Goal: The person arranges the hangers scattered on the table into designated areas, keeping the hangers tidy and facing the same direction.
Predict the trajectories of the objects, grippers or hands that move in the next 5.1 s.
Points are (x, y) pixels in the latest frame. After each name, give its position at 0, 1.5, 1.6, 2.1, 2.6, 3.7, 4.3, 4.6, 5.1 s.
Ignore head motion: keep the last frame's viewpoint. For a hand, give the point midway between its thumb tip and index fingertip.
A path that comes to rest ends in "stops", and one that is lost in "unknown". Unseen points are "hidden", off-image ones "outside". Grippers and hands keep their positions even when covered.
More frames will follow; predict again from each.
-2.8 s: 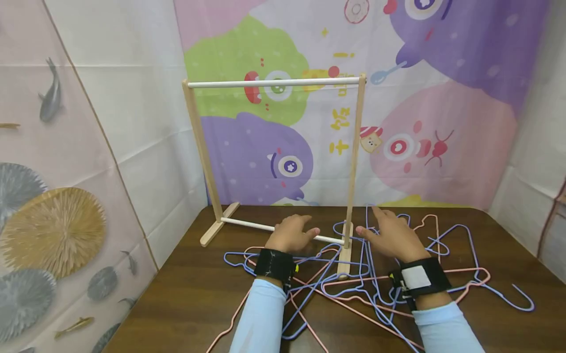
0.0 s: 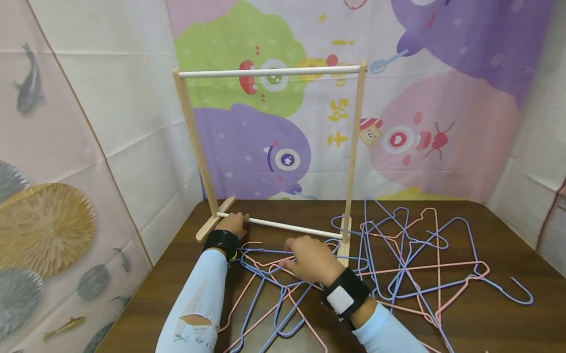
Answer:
blue wire hanger: (283, 283) (286, 284) (292, 281) (292, 271) (285, 257) (308, 188) (337, 136) (342, 137) (343, 139)
right hand: (280, 253) (277, 267) (280, 264) (280, 240) (282, 229) (306, 161) (335, 104) (341, 105) (346, 112)

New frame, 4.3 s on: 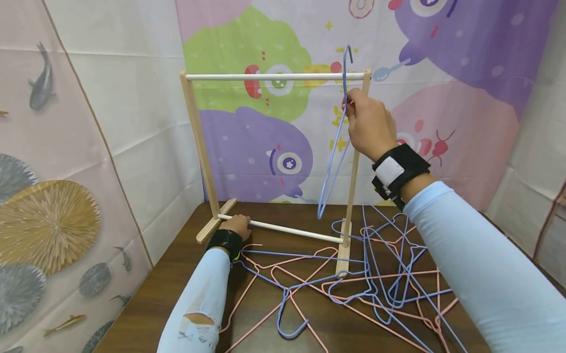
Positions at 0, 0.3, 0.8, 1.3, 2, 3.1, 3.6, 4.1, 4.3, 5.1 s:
blue wire hanger: (341, 140) (346, 141) (347, 143) (346, 152) (352, 152) stops
blue wire hanger: (294, 269) (294, 269) (294, 269) (294, 269) (294, 269) (294, 269) (294, 267) (295, 267) (298, 262) (316, 252)
right hand: (339, 109) (345, 110) (350, 117) (348, 126) (358, 154) (293, 249) (300, 281) (300, 276) (303, 266) (327, 253)

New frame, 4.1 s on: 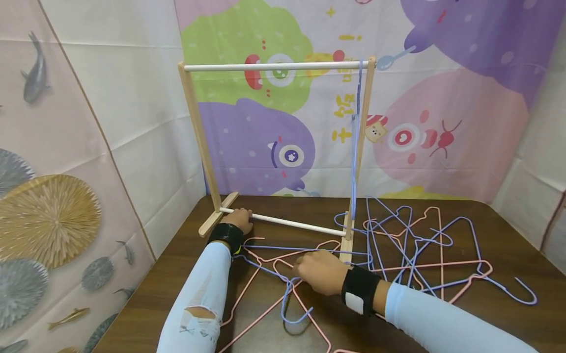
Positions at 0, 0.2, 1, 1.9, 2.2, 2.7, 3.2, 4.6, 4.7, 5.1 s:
blue wire hanger: (296, 261) (299, 256) (318, 246) (322, 238) (320, 243) (318, 245) (315, 245) (304, 256) (303, 256) (292, 253)
right hand: (302, 270) (304, 260) (329, 247) (326, 227) (325, 226) (323, 229) (307, 227) (305, 226) (304, 225) (296, 220)

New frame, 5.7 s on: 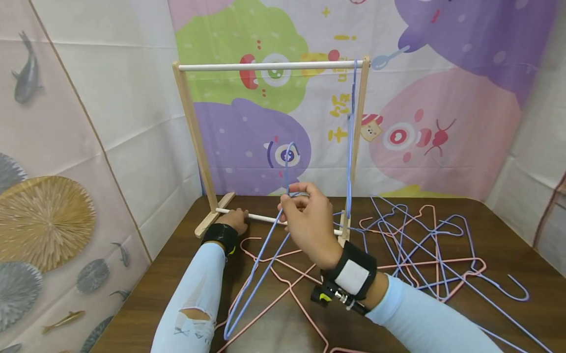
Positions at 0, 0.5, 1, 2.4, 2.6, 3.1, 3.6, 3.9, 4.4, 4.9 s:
blue wire hanger: (279, 233) (300, 185) (328, 136) (330, 144) stops
right hand: (283, 191) (299, 144) (322, 101) (350, 130) (353, 145) (347, 189) (364, 211) (386, 216) (426, 239) (430, 249)

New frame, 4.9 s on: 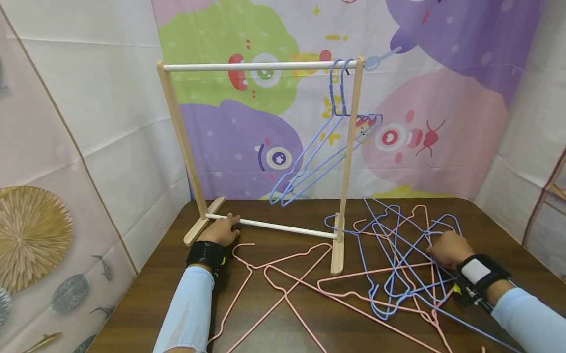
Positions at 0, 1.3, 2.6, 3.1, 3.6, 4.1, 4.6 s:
blue wire hanger: (407, 248) (386, 250) (335, 272) (337, 241) (337, 177) (331, 148) (338, 137)
right hand: (424, 250) (375, 237) (327, 264) (329, 233) (325, 174) (321, 141) (328, 126)

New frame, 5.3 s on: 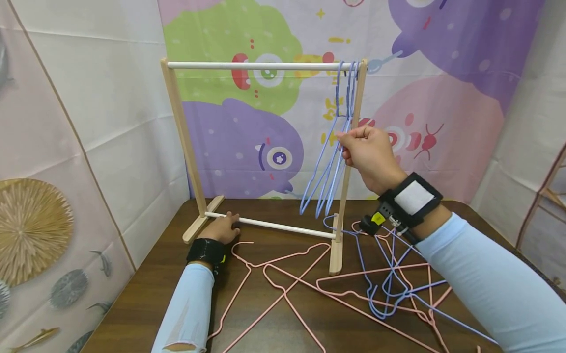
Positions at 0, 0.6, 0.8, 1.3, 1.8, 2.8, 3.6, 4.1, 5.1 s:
pink wire hanger: (261, 290) (261, 290) (261, 290) (261, 290) (261, 290) (261, 290) (261, 290) (261, 290) (281, 292)
right hand: (334, 139) (339, 145) (346, 151) (339, 191) (319, 228) (308, 270) (253, 277) (243, 281) (257, 275)

